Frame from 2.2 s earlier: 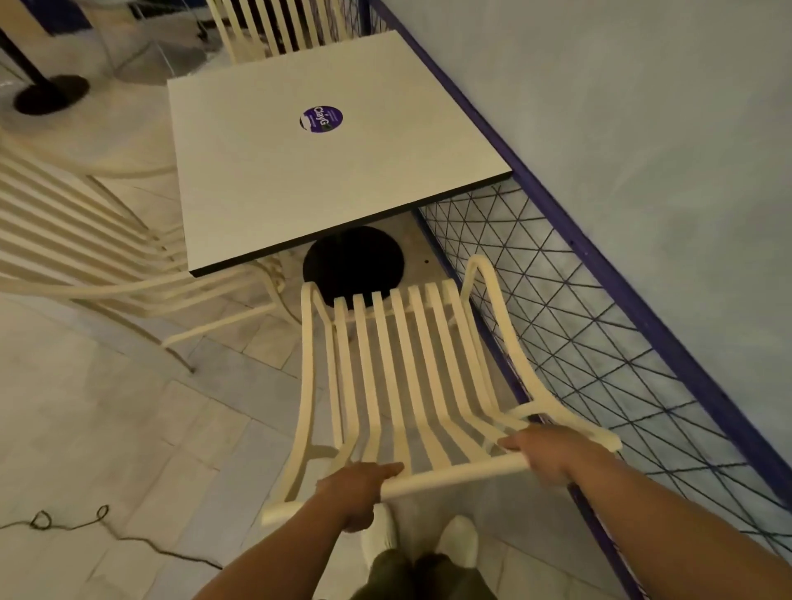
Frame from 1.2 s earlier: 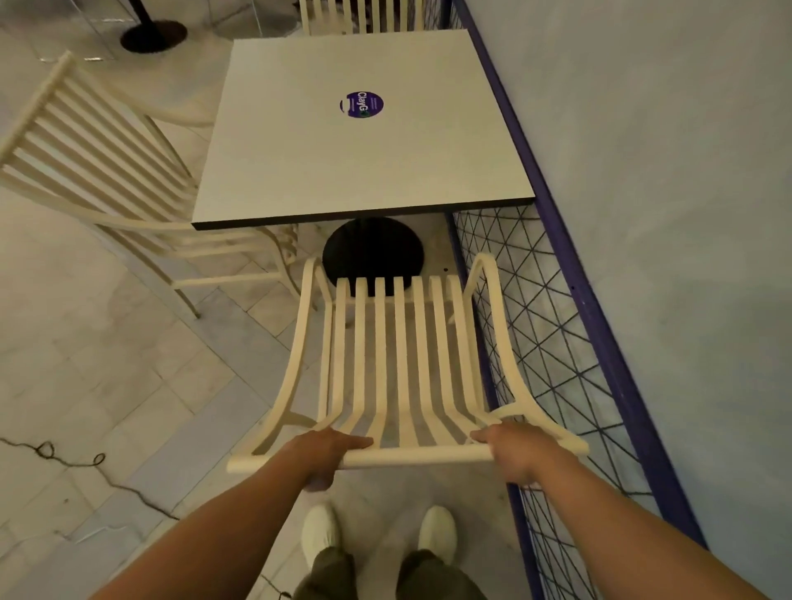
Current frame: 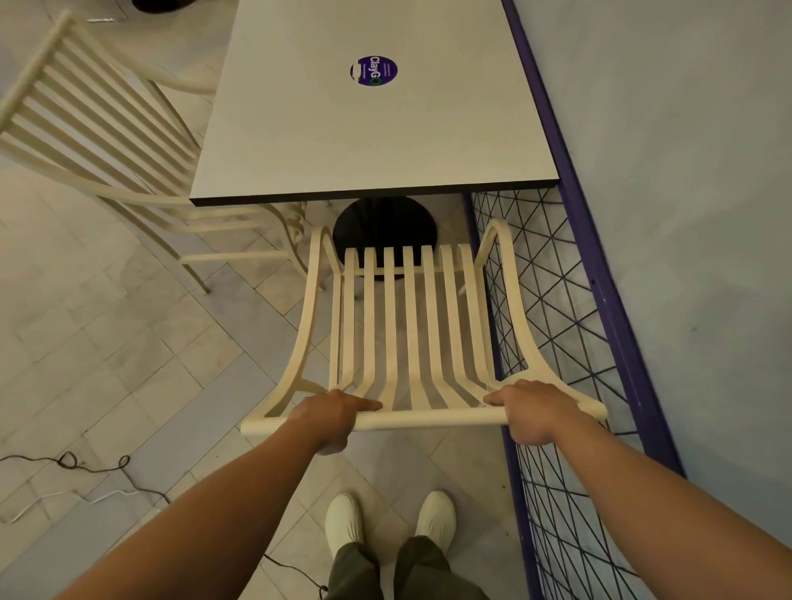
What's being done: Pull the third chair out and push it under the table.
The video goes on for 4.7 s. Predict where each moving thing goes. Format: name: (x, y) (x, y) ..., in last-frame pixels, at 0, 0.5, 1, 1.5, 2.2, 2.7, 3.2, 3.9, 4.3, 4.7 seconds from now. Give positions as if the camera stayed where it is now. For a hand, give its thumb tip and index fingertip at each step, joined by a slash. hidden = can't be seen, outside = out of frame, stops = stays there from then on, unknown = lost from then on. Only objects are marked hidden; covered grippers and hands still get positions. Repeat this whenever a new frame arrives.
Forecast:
cream slatted armchair: (411, 336) (411, 319) (410, 320) (408, 319) (405, 314) (407, 324) (406, 321) (413, 314) (415, 307) (422, 313)
left hand: (340, 433)/(378, 398) (347, 408)/(381, 378) (354, 415)/(381, 379) (340, 406)/(373, 375) (328, 407)/(365, 365) (328, 417)/(373, 385) (337, 407)/(374, 378) (345, 402)/(383, 370) (349, 392)/(388, 360) (357, 397)/(395, 367)
right hand: (517, 425)/(481, 397) (513, 399)/(480, 374) (514, 408)/(481, 375) (517, 395)/(476, 373) (518, 392)/(476, 362) (521, 403)/(480, 377) (517, 397)/(477, 371) (524, 390)/(486, 364) (533, 377)/(491, 364) (538, 390)/(500, 373)

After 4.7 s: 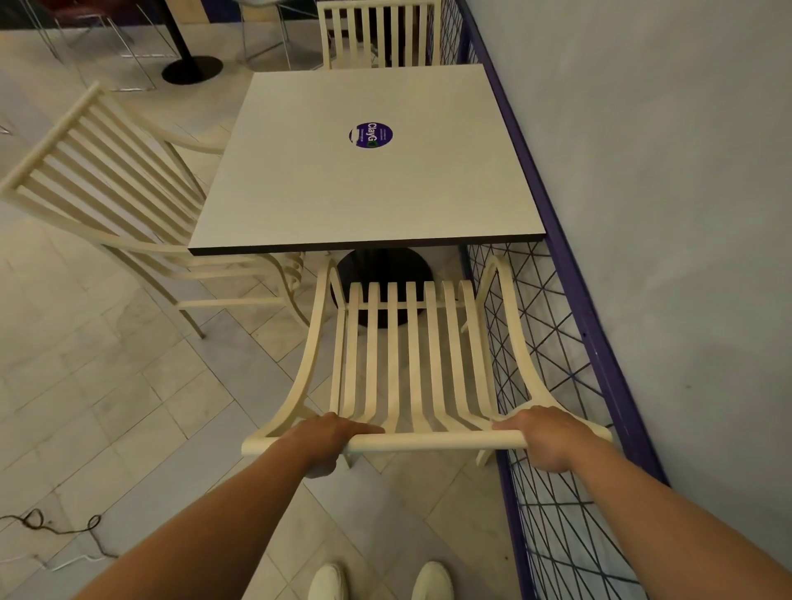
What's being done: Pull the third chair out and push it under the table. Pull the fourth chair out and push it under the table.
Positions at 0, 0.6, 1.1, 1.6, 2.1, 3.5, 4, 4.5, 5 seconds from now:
cream slatted armchair: (413, 364) (413, 362) (413, 359) (154, 195) stops
left hand: (339, 456)/(381, 423) (338, 456)/(379, 423) (363, 466)/(377, 413) (337, 483)/(334, 422) (79, 539)/(93, 482) outside outside outside (36, 107)/(67, 106)
right hand: (531, 450)/(491, 431) (532, 447)/(488, 425) (514, 459)/(491, 419) (399, 462)/(399, 418) (129, 485)/(158, 438) outside outside outside (8, 144)/(40, 147)

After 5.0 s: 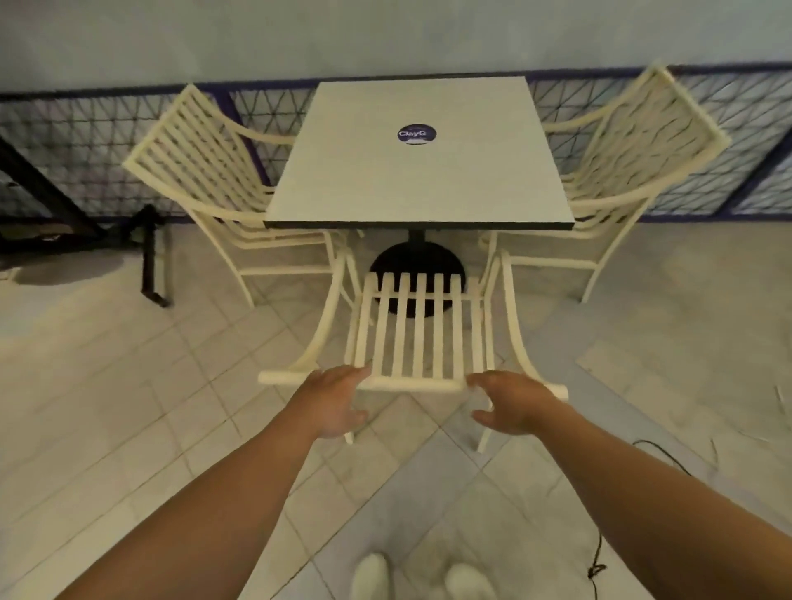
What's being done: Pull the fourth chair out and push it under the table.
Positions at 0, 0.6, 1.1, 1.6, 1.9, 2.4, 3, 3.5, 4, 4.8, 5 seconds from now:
cream slatted armchair: (417, 340) (414, 341) (413, 339) (413, 326) (413, 323) (415, 319) stops
left hand: (370, 409)/(370, 364) (338, 395)/(362, 374) (319, 379)/(361, 367) (323, 360)/(359, 347) (323, 355)/(358, 343) (327, 347)/(360, 336) (373, 347)/(364, 338) (374, 334)/(364, 335) (374, 338)/(360, 336) (374, 337)/(360, 336) (372, 341)/(362, 326)
right hand: (472, 411)/(466, 374) (495, 404)/(467, 382) (490, 395)/(464, 375) (488, 370)/(464, 355) (486, 365)/(464, 349) (486, 360)/(466, 343) (488, 350)/(466, 336) (487, 345)/(466, 332) (477, 348)/(465, 335) (478, 345)/(465, 336) (469, 348)/(462, 331)

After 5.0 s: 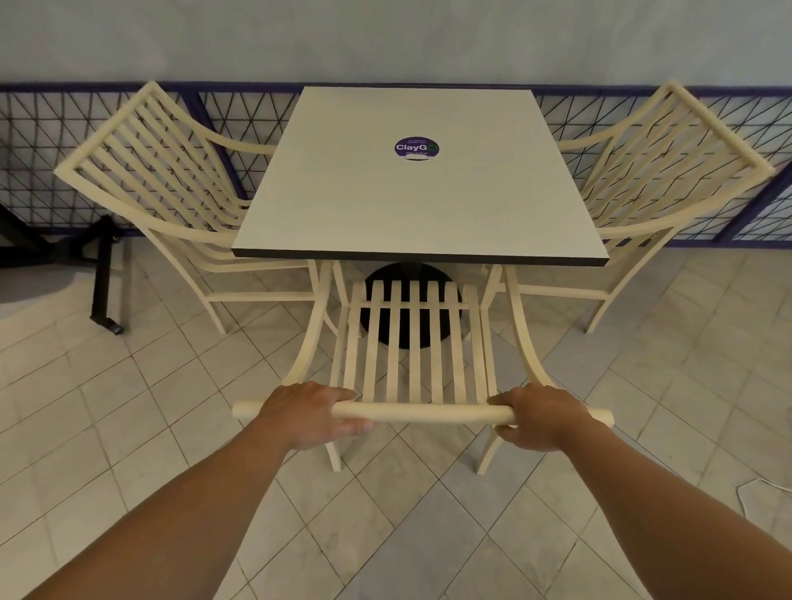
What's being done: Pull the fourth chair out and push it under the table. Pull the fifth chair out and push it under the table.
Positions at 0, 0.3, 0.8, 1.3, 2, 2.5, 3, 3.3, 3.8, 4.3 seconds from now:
left hand: (372, 424)/(357, 394) (382, 467)/(368, 404) outside outside outside outside outside outside outside (122, 124)/(148, 131)
right hand: (498, 428)/(486, 401) (476, 454)/(482, 404) outside/(342, 578) outside outside outside outside outside outside/(16, 133) (93, 127)/(136, 141)

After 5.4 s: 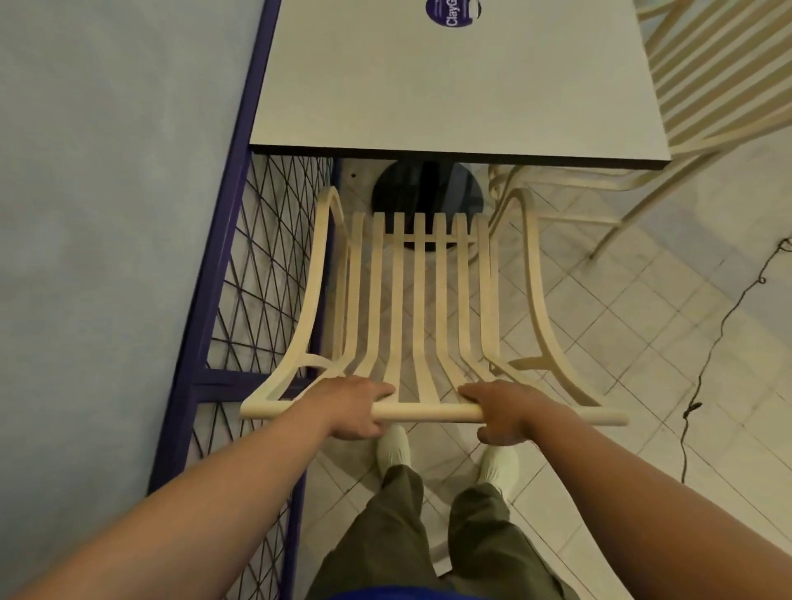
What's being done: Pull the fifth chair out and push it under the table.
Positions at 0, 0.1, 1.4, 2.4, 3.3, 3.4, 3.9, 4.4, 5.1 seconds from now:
cream slatted armchair: (418, 322) (419, 321) (404, 298) (400, 277) (398, 284) (398, 284) (396, 278) (397, 279) (436, 276)
left hand: (388, 427)/(399, 386) (374, 422)/(396, 382) (326, 381)/(375, 353) (310, 350)/(368, 330) (301, 368)/(360, 341) (300, 367)/(360, 341) (300, 352)/(359, 330) (340, 373)/(351, 327) (411, 346)/(387, 316)
right hand: (477, 434)/(460, 404) (485, 434)/(464, 407) (457, 391)/(434, 377) (487, 367)/(442, 330) (482, 375)/(437, 344) (479, 376)/(437, 344) (478, 363)/(435, 335) (443, 369)/(440, 328) (460, 329)/(446, 301)

